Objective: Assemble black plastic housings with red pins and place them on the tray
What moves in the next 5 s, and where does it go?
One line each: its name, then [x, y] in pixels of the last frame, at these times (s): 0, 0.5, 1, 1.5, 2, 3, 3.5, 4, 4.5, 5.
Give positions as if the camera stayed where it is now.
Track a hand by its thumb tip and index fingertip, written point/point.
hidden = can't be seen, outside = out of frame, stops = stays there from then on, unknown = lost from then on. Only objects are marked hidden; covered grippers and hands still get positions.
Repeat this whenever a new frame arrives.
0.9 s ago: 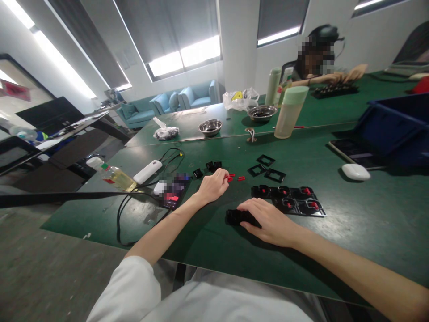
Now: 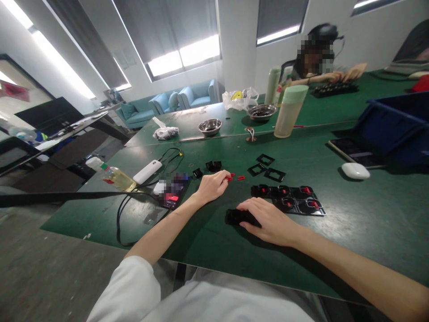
small red pin: [229, 177] [228, 178] [224, 176] [221, 180] [226, 185] [232, 191] [233, 194] [241, 207] [242, 210] [242, 211]
left hand: [225, 179]/[229, 178] [225, 180]/[229, 179] [221, 178]/[225, 178] [219, 179]/[219, 179] [224, 185]/[225, 183] [232, 191]/[229, 187] [235, 192]/[230, 188] [242, 208]/[239, 194] [242, 210]/[242, 196] [243, 209]/[243, 202]
right hand: [243, 221]/[237, 213] [243, 222]/[237, 213] [243, 222]/[238, 212] [243, 223]/[237, 212] [243, 224]/[238, 213] [244, 224]/[237, 216] [242, 228]/[238, 214] [247, 208]/[239, 206] stops

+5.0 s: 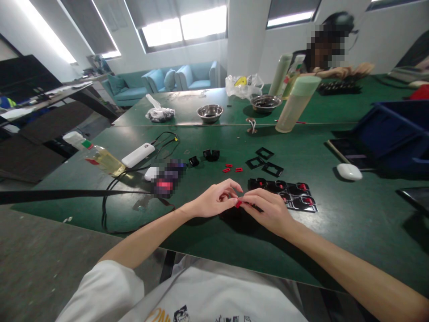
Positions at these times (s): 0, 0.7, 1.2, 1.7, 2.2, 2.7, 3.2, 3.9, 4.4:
left hand: [240, 201]/[240, 194] [241, 204]/[234, 202] [238, 198]/[236, 199] [238, 196]/[238, 202] [242, 206]/[241, 198] [241, 204]/[239, 198] [241, 206]/[239, 200] [241, 224]/[237, 199] [233, 218]/[230, 201]

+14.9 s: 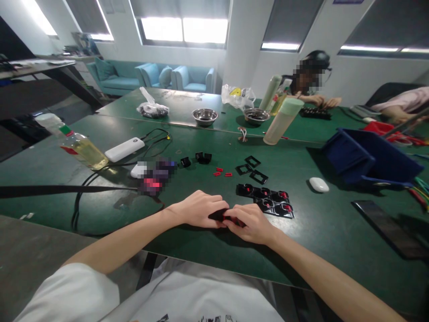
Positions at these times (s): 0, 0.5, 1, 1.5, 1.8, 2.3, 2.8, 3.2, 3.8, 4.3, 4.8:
left hand: [222, 224]/[225, 210] [222, 225]/[223, 212] [224, 226]/[223, 213] [223, 228]/[222, 213] [223, 227]/[223, 212] [229, 226]/[224, 211] [225, 202]/[222, 196] [222, 192]/[220, 188] [217, 176]/[216, 174] [216, 172]/[216, 167] [216, 172]/[216, 162]

